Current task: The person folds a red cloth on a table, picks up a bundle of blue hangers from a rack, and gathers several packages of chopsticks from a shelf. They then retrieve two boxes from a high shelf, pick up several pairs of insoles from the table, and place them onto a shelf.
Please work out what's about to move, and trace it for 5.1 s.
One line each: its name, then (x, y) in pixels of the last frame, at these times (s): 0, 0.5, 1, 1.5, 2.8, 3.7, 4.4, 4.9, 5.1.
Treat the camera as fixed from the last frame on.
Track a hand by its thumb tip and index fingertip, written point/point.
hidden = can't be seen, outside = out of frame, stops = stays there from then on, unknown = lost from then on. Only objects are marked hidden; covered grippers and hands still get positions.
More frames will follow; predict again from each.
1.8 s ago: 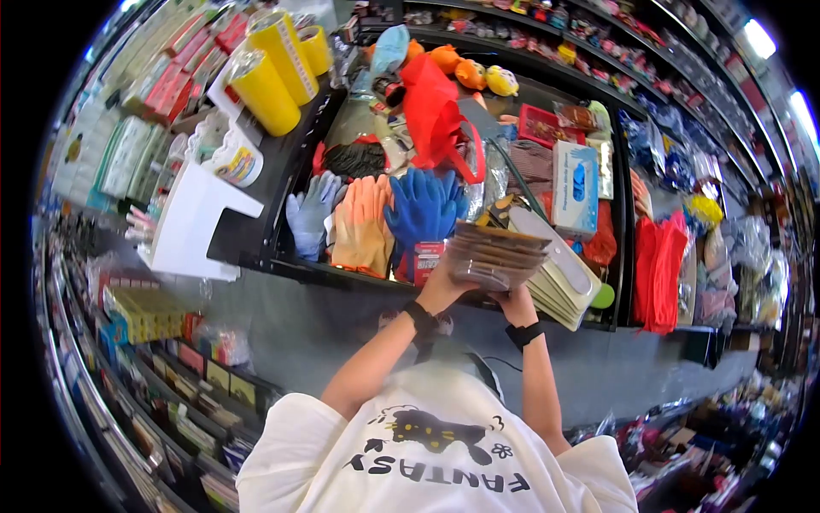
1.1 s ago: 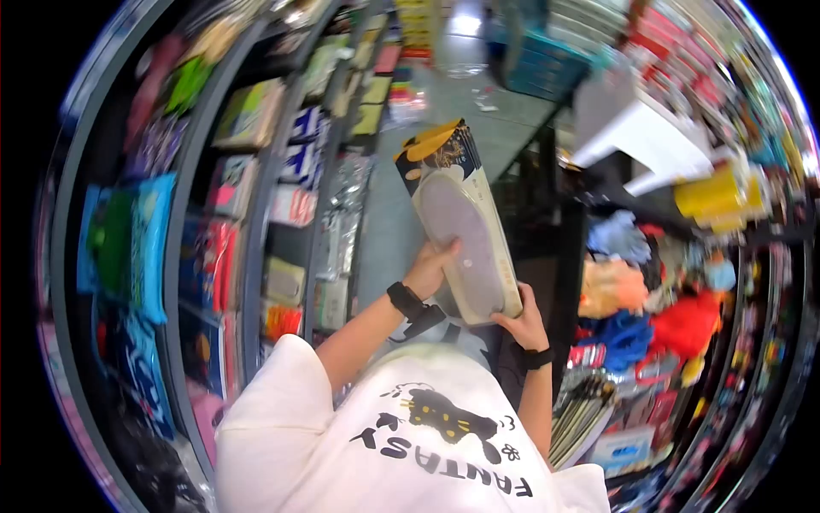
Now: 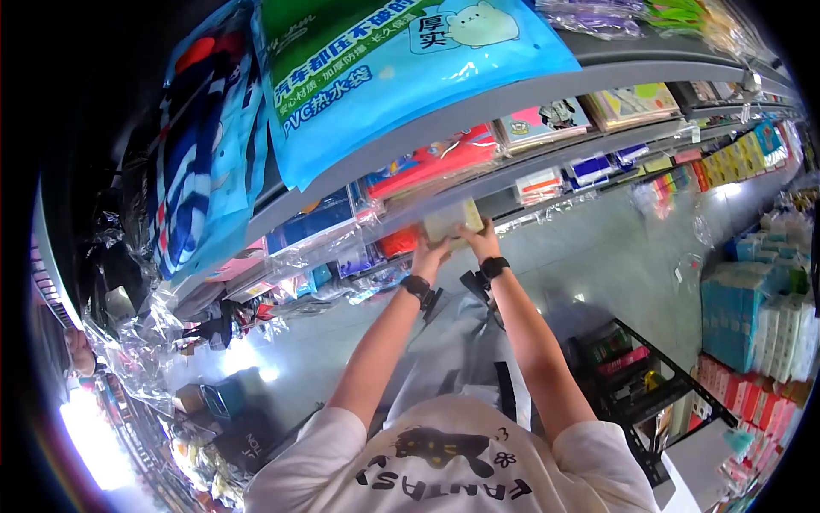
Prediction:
left hand: (449, 241)/(438, 231) (436, 232)/(421, 221) (437, 228)/(422, 217) (436, 242)/(422, 228) outside outside outside outside outside
right hand: (458, 225)/(473, 216) (446, 223)/(465, 209) (449, 218)/(468, 207) (466, 237)/(487, 218) outside outside outside outside outside

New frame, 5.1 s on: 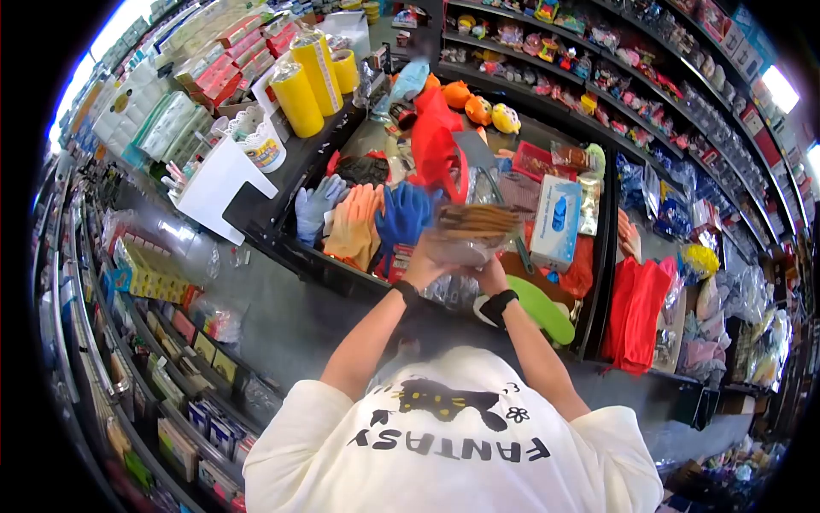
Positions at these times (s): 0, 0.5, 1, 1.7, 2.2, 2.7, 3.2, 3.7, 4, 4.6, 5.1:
stack of packaged gray insoles: (305, 487) (305, 487) (305, 487) (305, 487) (305, 487) (305, 487) (305, 487) (318, 477) (336, 485) stops
stack of packaged gray insoles: (471, 235) (333, 299) (286, 437) (248, 474) (248, 478) (250, 480) (267, 472) (249, 481) (247, 482) (242, 475) (238, 470)
left hand: (456, 265)/(446, 240) (357, 324)/(347, 310) (308, 428)/(310, 420) (267, 472)/(275, 467) (273, 466)/(284, 471) (272, 468)/(284, 470) (291, 480)/(296, 485) (300, 485)/(315, 497) (287, 468)/(284, 484) (287, 464)/(282, 481) (286, 463)/(273, 472)
right hand: (460, 271)/(472, 247) (421, 329)/(414, 290) (332, 410)/(324, 394) (268, 449)/(271, 441) (270, 461)/(267, 455) (277, 460)/(271, 454) (281, 460)/(273, 446) (280, 463)/(257, 456) (279, 459)/(260, 458) (275, 445)/(263, 449) (275, 450)/(271, 455)

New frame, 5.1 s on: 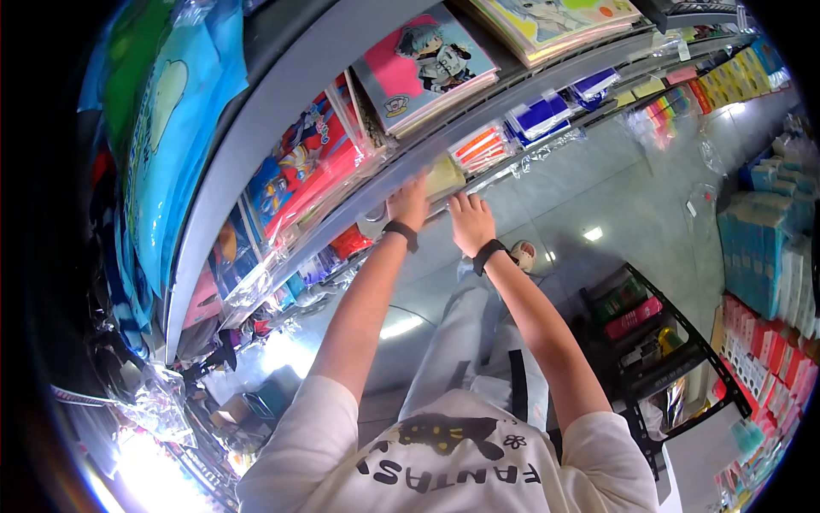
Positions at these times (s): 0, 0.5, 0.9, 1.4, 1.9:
left hand: (431, 205)/(423, 167) (446, 165)/(436, 158) (451, 130)/(445, 126) (454, 136)/(451, 138) (502, 171)/(479, 146)
right hand: (459, 217)/(454, 201) (499, 182)/(495, 154) (478, 138)/(491, 121) (511, 158)/(519, 128) (570, 152)/(593, 124)

